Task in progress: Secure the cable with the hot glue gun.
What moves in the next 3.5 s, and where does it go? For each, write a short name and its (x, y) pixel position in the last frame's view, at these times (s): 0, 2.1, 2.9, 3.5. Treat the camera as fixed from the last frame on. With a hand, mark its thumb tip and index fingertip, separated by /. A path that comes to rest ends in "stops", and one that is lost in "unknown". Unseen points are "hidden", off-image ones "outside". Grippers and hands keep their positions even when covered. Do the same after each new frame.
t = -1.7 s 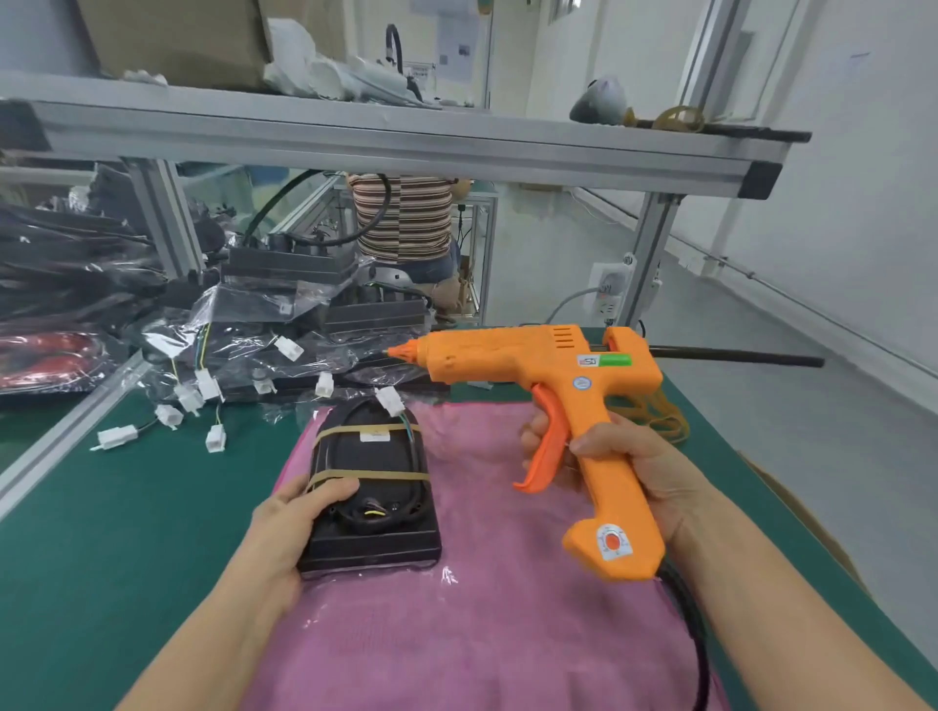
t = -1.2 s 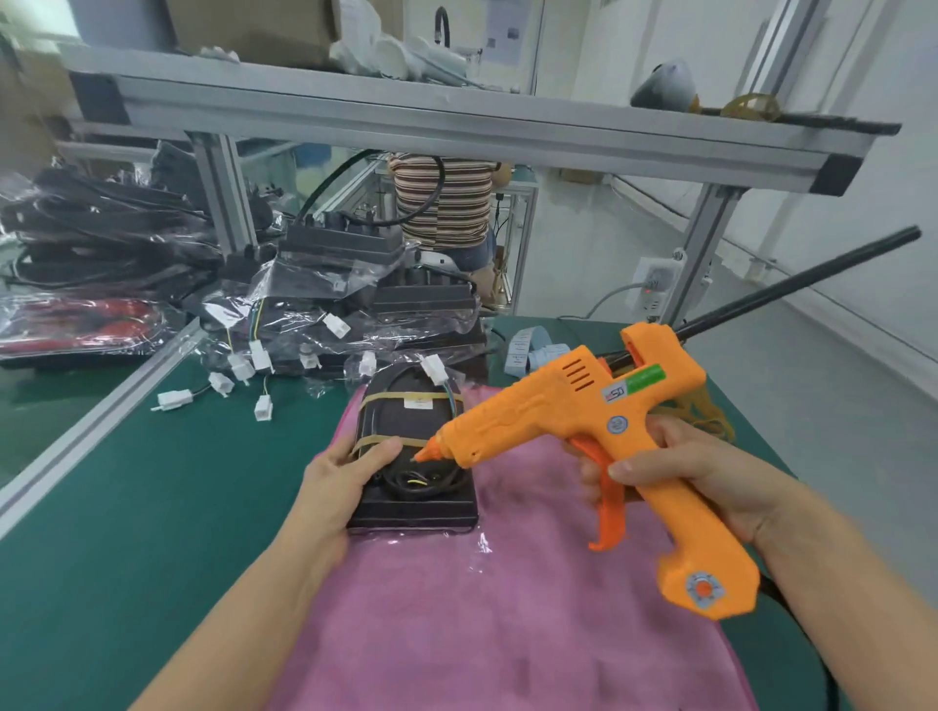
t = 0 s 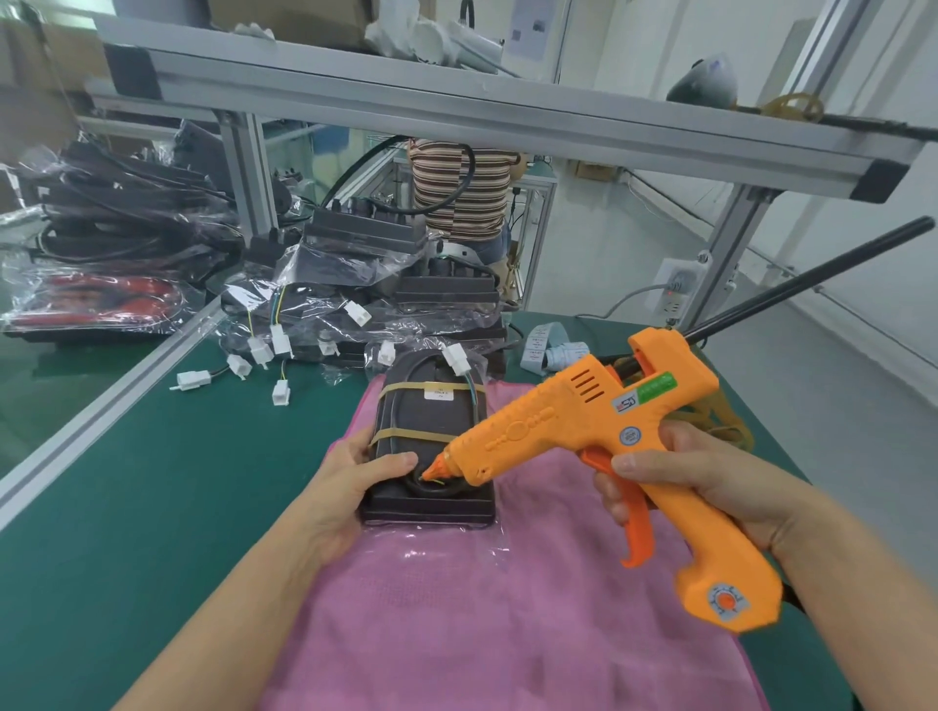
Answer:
right hand: (612, 469)/(592, 463) (610, 454)/(587, 457) (602, 463)/(581, 460) (589, 463)/(572, 458)

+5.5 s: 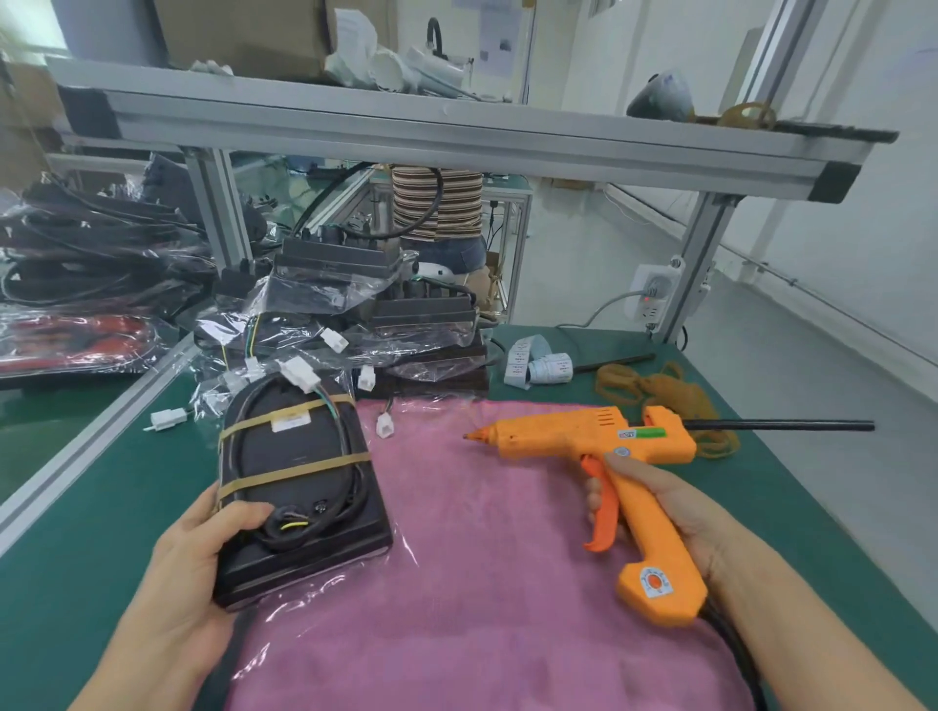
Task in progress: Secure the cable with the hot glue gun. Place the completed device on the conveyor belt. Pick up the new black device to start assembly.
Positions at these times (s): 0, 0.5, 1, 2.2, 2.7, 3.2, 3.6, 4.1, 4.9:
black device with banded cable: (298, 487) (285, 488) (278, 468) outside outside outside outside hidden hidden
black device with loose cable: (337, 261) (337, 261) (337, 261) (337, 261) (337, 261) (337, 261) (340, 267) (349, 269) (391, 336)
left hand: (273, 521)/(275, 494) (265, 521)/(273, 481) (275, 518)/(245, 455) outside outside outside (288, 207)/(269, 240) (307, 222)/(295, 251) (334, 378)/(305, 375)
right hand: (463, 350)/(441, 370) (593, 477)/(622, 517) (291, 476)/(313, 409) outside outside (98, 359)/(103, 302) (368, 279)/(371, 268) (354, 271)/(357, 274) (421, 295)/(426, 286)

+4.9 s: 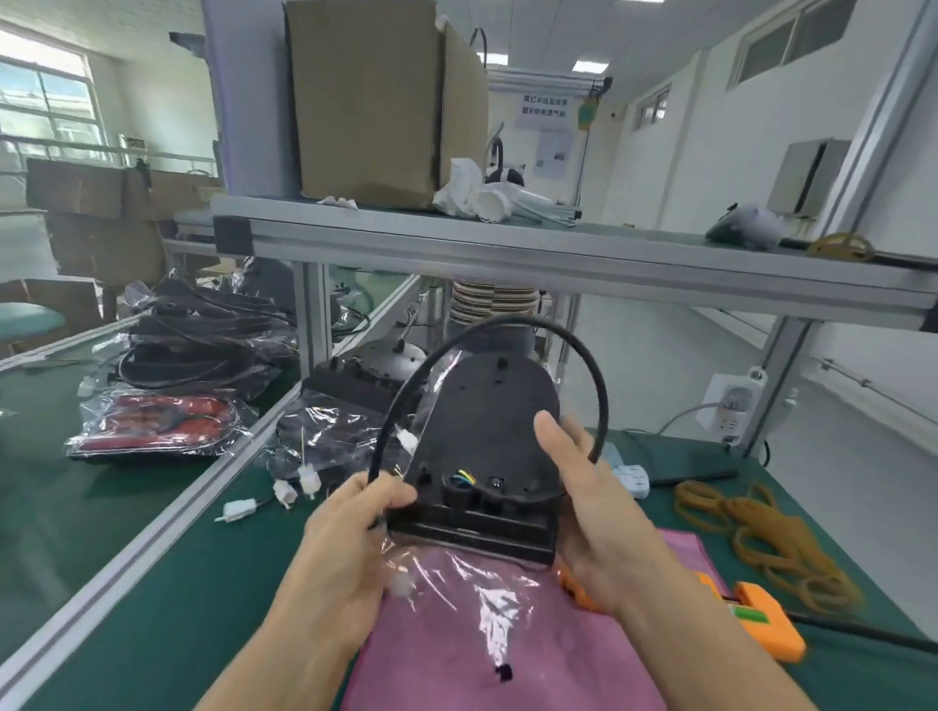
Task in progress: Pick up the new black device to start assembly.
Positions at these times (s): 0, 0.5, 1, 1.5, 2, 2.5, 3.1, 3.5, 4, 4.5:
black device with loose cable: (484, 457) (566, 648) (551, 653) (524, 655) (522, 656) (521, 662) (513, 675) (525, 671) (530, 683) (487, 596)
left hand: (432, 506)/(404, 501) (576, 591)/(560, 485) (497, 502)/(513, 525) (448, 533)/(463, 469) (506, 527)/(512, 501) (465, 537)/(499, 526) (432, 589)/(425, 619) (462, 597)/(471, 619) (484, 631)/(475, 618) (430, 573)/(439, 583)
right hand: (530, 428)/(522, 407) (594, 619)/(592, 579) (621, 644)/(607, 620) (593, 611)/(588, 604) (585, 592)/(573, 573) (573, 640)/(553, 605) (580, 617)/(575, 576) outside outside (509, 613)/(557, 660)

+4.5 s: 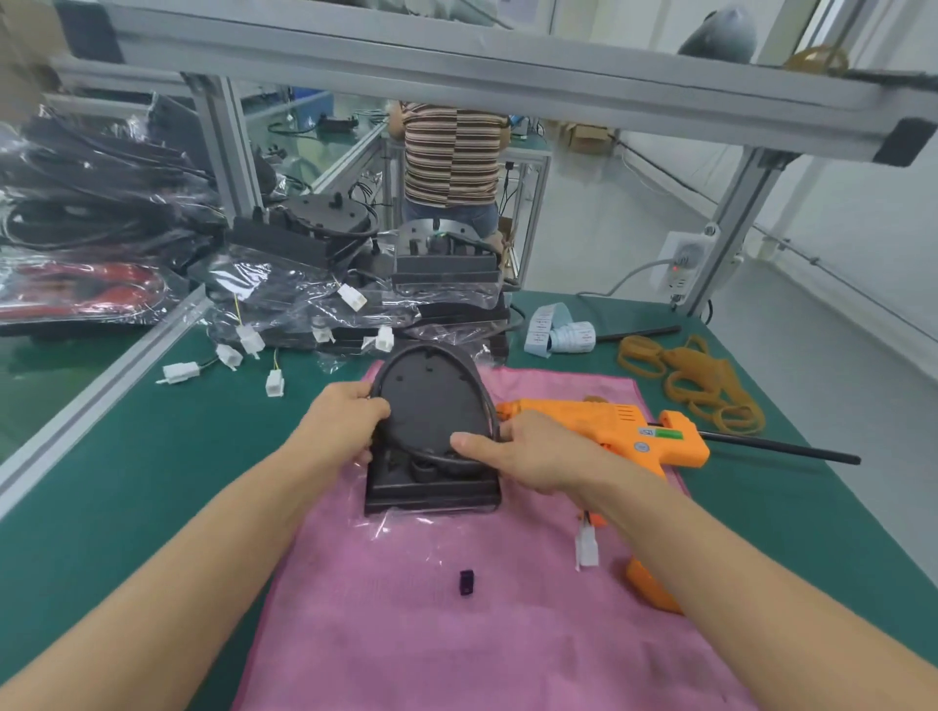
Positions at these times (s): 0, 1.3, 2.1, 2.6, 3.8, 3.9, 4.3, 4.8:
black device with loose cable: (432, 430) (442, 454) (441, 453) (435, 460) (430, 470) (433, 465) (426, 459) (455, 460)
left hand: (377, 413)/(385, 420) (387, 358)/(395, 357) (380, 359)/(390, 354) (392, 360)/(401, 355) (418, 363)/(423, 368) (418, 354)/(429, 362) (417, 362)/(423, 368) (450, 411)/(420, 386)
right hand: (447, 434)/(490, 468) (457, 477)/(481, 416) (484, 435)/(488, 437) (462, 440)/(466, 444) (446, 411)/(452, 391) (459, 397)/(458, 382) (400, 459)/(439, 454) (499, 567)/(473, 514)

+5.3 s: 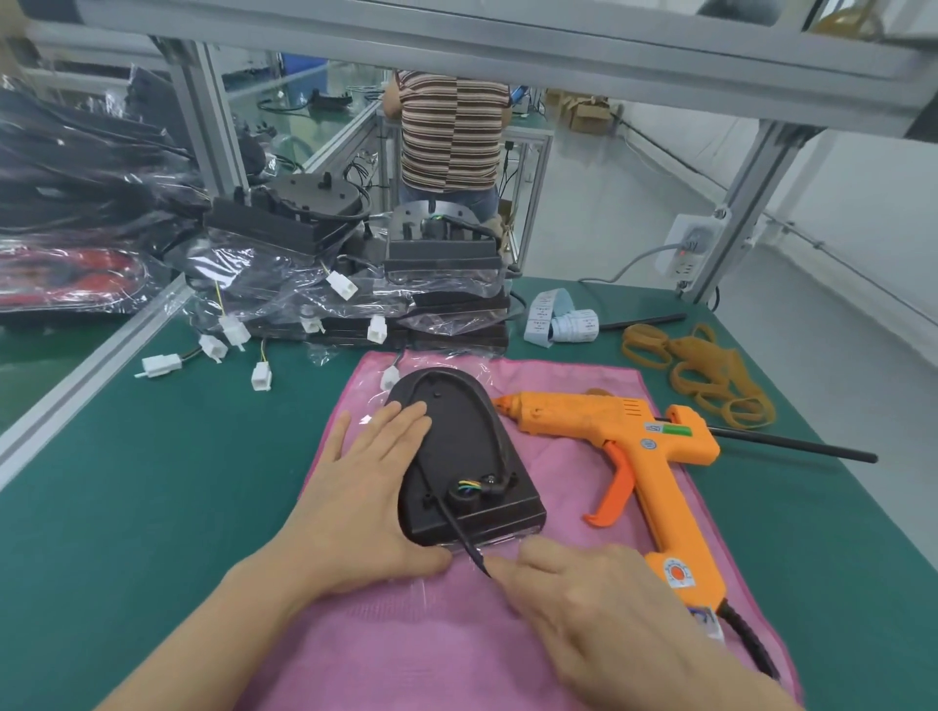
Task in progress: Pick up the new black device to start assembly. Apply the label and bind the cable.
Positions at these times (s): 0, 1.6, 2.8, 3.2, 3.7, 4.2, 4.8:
black device with loose cable: (460, 457) (430, 476) (426, 502) stops
roll of white labels: (563, 323) (563, 323) (549, 315) (587, 316) (590, 323) (597, 331) (580, 324)
small white label: hidden hidden hidden hidden hidden (598, 318) (452, 399)
left hand: (456, 557)/(435, 399) (450, 559)/(496, 532) (573, 366)/(576, 368) (585, 337)/(570, 276) (591, 331)/(593, 306) (594, 329)/(592, 342) (379, 417)/(395, 406)
right hand: (533, 633)/(489, 595) (477, 472)/(464, 440) (537, 305)/(533, 328) (595, 330)/(588, 290) (592, 336)/(584, 312) (605, 321)/(604, 321) (446, 398)/(460, 409)

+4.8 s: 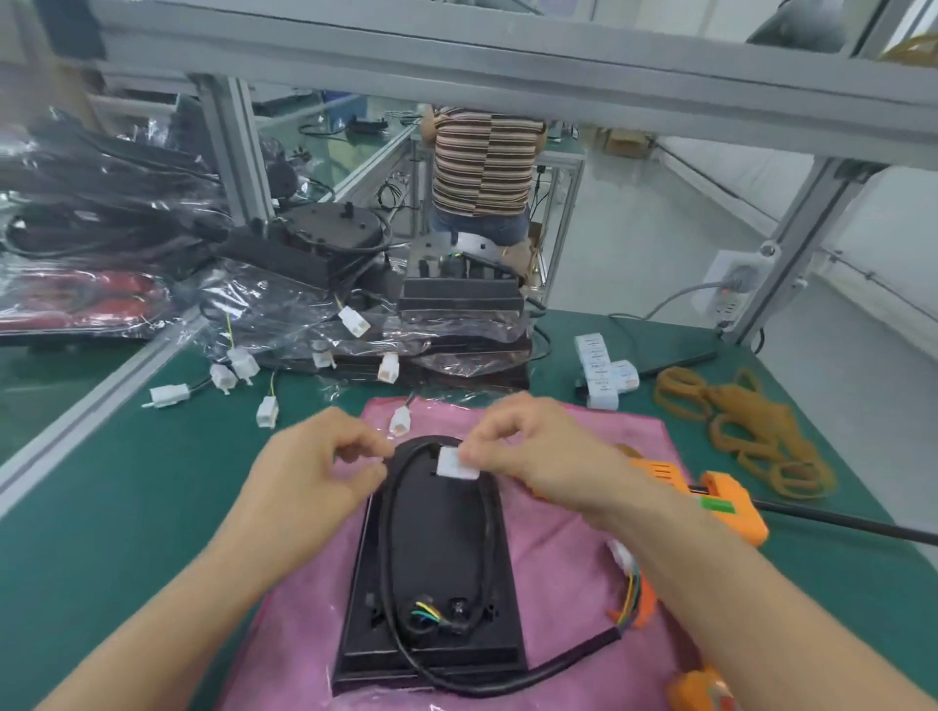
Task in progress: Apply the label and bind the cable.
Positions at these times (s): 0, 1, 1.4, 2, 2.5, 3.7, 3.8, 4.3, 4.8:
black device with loose cable: (432, 564) (432, 564) (432, 564) (432, 564) (432, 564) (440, 517) (443, 516) (447, 515) (442, 548)
small white label: (457, 463) (434, 494) (440, 495) (440, 495) (440, 495) (440, 475) (444, 481) (454, 487) (456, 507)
tan rubber band: hidden hidden (683, 384) (627, 391) (527, 404) (517, 492) (524, 488) (527, 443) (443, 464)
left hand: (380, 473)/(396, 464) (390, 514)/(424, 513) (405, 504)/(421, 478) (416, 437)/(442, 415) (506, 416)/(522, 417) (409, 455)/(408, 420) (422, 487)/(390, 413) (451, 484)/(405, 374) (510, 388)/(516, 371)
right hand: (453, 457)/(466, 475) (487, 435)/(487, 423) (700, 392)/(702, 389) (674, 356)/(671, 383) (560, 397)/(544, 434) (450, 495)/(474, 501) (461, 494)/(473, 477) (467, 488)/(466, 409) (461, 499)/(461, 428)

